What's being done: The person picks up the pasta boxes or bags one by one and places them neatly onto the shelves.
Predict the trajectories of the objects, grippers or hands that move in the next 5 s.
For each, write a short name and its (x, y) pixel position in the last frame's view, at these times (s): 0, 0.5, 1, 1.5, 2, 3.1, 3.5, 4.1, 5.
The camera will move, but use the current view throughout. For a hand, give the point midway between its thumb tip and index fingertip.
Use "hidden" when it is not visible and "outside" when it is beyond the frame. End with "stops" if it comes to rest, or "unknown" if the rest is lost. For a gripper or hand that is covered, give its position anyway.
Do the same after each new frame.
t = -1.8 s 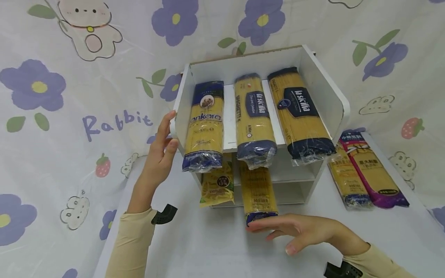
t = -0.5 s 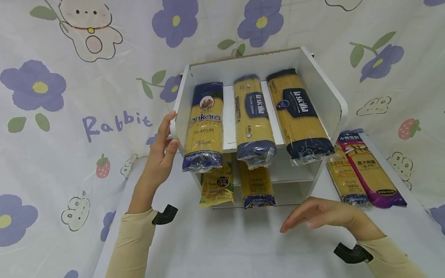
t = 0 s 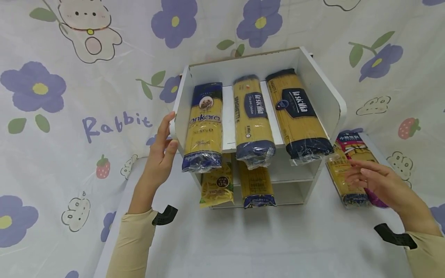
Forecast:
spaghetti bag with navy olive-patterned ends: (342, 171) (342, 173) (342, 173) (339, 172) (342, 169) (387, 85) (380, 90) (286, 159) (261, 204)
right hand: (344, 163) (338, 175) (333, 174) (328, 173) (335, 165) (368, 131) (364, 148) (314, 192) (287, 209)

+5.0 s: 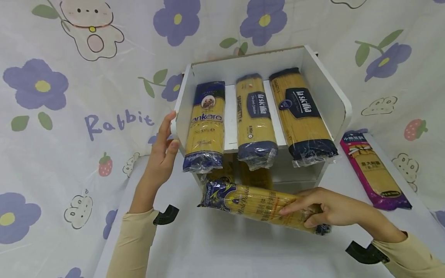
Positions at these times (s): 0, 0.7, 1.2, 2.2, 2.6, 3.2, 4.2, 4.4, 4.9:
spaghetti bag with navy olive-patterned ends: (263, 205) (279, 186) (291, 184) (301, 180) (303, 179) (301, 178) (302, 176) (301, 174) (300, 172)
right hand: (289, 211) (292, 196) (294, 186) (296, 188) (295, 185) (299, 192) (318, 215) (314, 214) (314, 209)

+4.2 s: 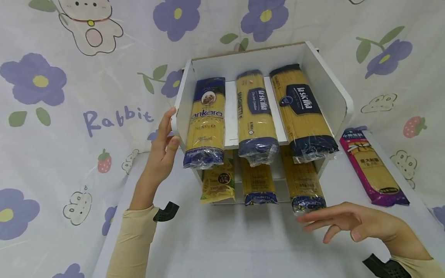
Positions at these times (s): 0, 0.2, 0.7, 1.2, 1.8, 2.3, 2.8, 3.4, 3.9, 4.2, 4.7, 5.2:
pink-edged pasta bag: (371, 164) (371, 164) (371, 164) (371, 164) (369, 164) (368, 163) (368, 161) (370, 164) (373, 158) (383, 138) (397, 95) (405, 79)

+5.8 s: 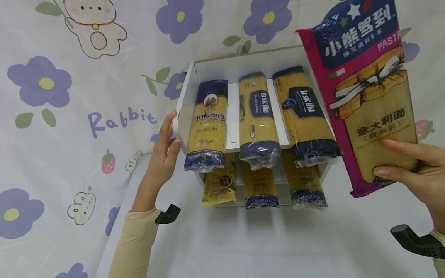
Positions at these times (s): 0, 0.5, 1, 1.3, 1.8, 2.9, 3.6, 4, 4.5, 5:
pink-edged pasta bag: (367, 99) (313, 133) (279, 181) (274, 196) (271, 208) (267, 231) (273, 224) (278, 215) (289, 212) (291, 212)
right hand: (368, 156) (340, 177) (323, 194) (313, 201) (303, 212) (296, 226) (294, 224) (292, 218) (294, 211) (295, 208)

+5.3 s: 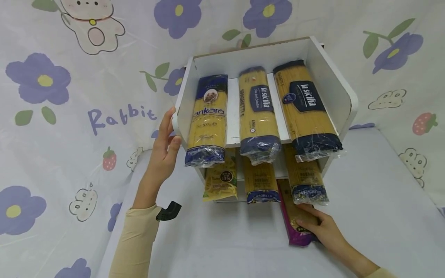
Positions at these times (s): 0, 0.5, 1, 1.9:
right hand: (293, 204) (295, 214) (294, 213) (295, 229)

